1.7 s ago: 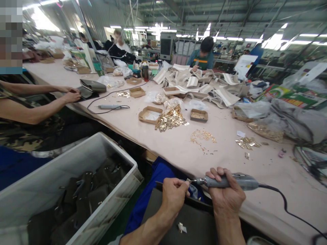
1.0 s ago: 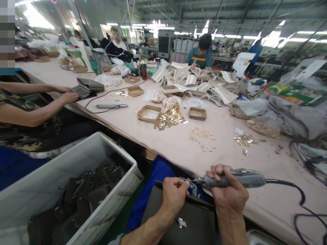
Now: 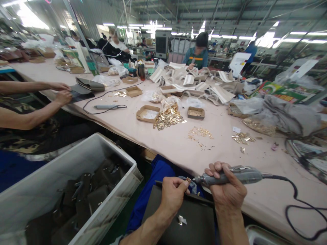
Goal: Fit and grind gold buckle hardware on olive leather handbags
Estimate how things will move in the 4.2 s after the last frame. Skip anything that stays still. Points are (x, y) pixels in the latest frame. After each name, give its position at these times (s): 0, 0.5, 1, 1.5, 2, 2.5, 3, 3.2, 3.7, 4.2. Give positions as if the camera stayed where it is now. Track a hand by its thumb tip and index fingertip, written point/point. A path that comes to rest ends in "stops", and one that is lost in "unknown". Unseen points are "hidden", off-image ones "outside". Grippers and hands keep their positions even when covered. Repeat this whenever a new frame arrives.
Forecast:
gray corded rotary tool: (232, 177) (223, 175) (220, 176) (221, 176) (229, 169) (224, 164) (223, 164) (223, 163) (225, 165) (226, 166)
gold buckle plate: (189, 180) (189, 179) (190, 179) (190, 179) (191, 186) stops
left hand: (188, 181)/(190, 190) (188, 180)/(191, 191) (190, 182)/(192, 189) (190, 181)/(192, 189) (192, 187)/(193, 196) (194, 189)/(194, 197) stops
right hand: (224, 168)/(226, 173) (219, 166)/(222, 169) (217, 166)/(220, 168) (218, 166)/(221, 168) (223, 158)/(226, 160) (213, 153)/(217, 156) (213, 154)/(215, 156) (214, 154)/(216, 157) (215, 155)/(218, 158) (217, 156)/(219, 158)

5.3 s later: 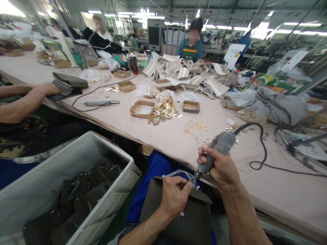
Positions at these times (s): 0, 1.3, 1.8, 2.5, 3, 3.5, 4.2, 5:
gray corded rotary tool: (216, 153) (220, 155) (219, 156) (222, 157) (208, 164) (204, 161) (216, 161) (225, 154)
olive leather handbag: (177, 210) (176, 208) (177, 208) (178, 209) (178, 211) (179, 210) (179, 209) (179, 198)
gold buckle plate: (192, 180) (188, 177) (188, 178) (188, 178) (185, 179) (182, 178) (186, 174) (186, 165)
left hand: (192, 183)/(191, 190) (189, 180)/(190, 187) (189, 180)/(190, 186) (189, 180)/(189, 187) (186, 184)/(189, 188) (186, 181)/(186, 186) (186, 178)/(188, 174) (185, 170)/(187, 165)
right hand: (203, 147)/(207, 149) (206, 150)/(209, 152) (205, 149)/(208, 151) (207, 149)/(209, 151) (188, 160)/(190, 165) (183, 162)/(188, 167) (197, 152)/(199, 160) (208, 144)/(210, 149)

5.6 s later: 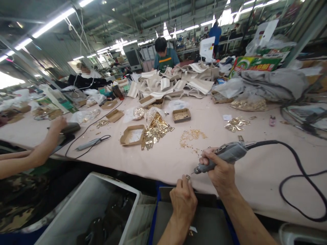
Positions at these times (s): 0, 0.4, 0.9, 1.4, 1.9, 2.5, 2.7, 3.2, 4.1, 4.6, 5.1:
gray corded rotary tool: (221, 158) (213, 154) (209, 154) (207, 155) (208, 157) (208, 158) (209, 157) (208, 157) (212, 158) stops
left hand: (187, 183)/(187, 176) (187, 181)/(189, 178) (187, 182)/(187, 177) (187, 183)/(186, 177) (185, 185)/(186, 179) (186, 183)/(188, 182) (187, 183)/(189, 184) (186, 184)/(188, 177) stops
right hand: (206, 151)/(212, 154) (200, 149)/(205, 153) (196, 151)/(201, 153) (195, 152)/(199, 155) (197, 151)/(203, 154) (199, 151)/(204, 153) (199, 151)/(204, 153) (199, 150)/(203, 154) (204, 151)/(208, 155) stops

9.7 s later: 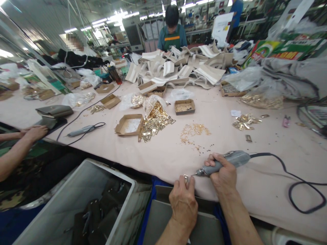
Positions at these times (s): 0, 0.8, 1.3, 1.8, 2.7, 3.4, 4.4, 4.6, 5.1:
gray corded rotary tool: (224, 163) (225, 164) (225, 164) (222, 164) (206, 160) (180, 161) (265, 164) (272, 152) (247, 135)
olive leather handbag: (185, 223) (185, 223) (185, 223) (183, 226) (180, 225) (181, 227) (183, 225) (184, 218) (185, 208)
left hand: (188, 186)/(193, 177) (189, 186)/(193, 178) (186, 187)/(191, 177) (184, 184)/(188, 184) (183, 185)/(187, 189) (182, 186)/(184, 182) (184, 189)/(187, 184) (184, 188)/(186, 183) (184, 190)/(188, 180)
right hand: (214, 155)/(219, 159) (215, 155)/(220, 160) (215, 155)/(220, 159) (208, 155)/(215, 160) (190, 154)/(196, 159) (165, 167)/(172, 168) (255, 154)/(258, 158) (260, 142)/(264, 146) (243, 126)/(245, 127)

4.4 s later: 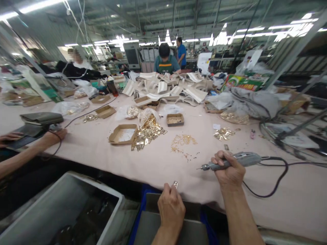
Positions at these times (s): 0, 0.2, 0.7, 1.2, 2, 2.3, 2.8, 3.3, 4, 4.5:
gray corded rotary tool: (232, 161) (238, 153) (223, 142) (215, 142) (206, 138) stops
olive leather handbag: (173, 227) (174, 220) (175, 209) (173, 205) stops
left hand: (174, 191)/(177, 187) (174, 191)/(177, 187) (174, 192)/(178, 184) (170, 196)/(176, 185) stops
right hand: (226, 154)/(228, 158) (230, 146)/(234, 150) (219, 135)/(221, 136) (211, 136)/(213, 138) (203, 132)/(206, 134) (202, 133)/(205, 135) stops

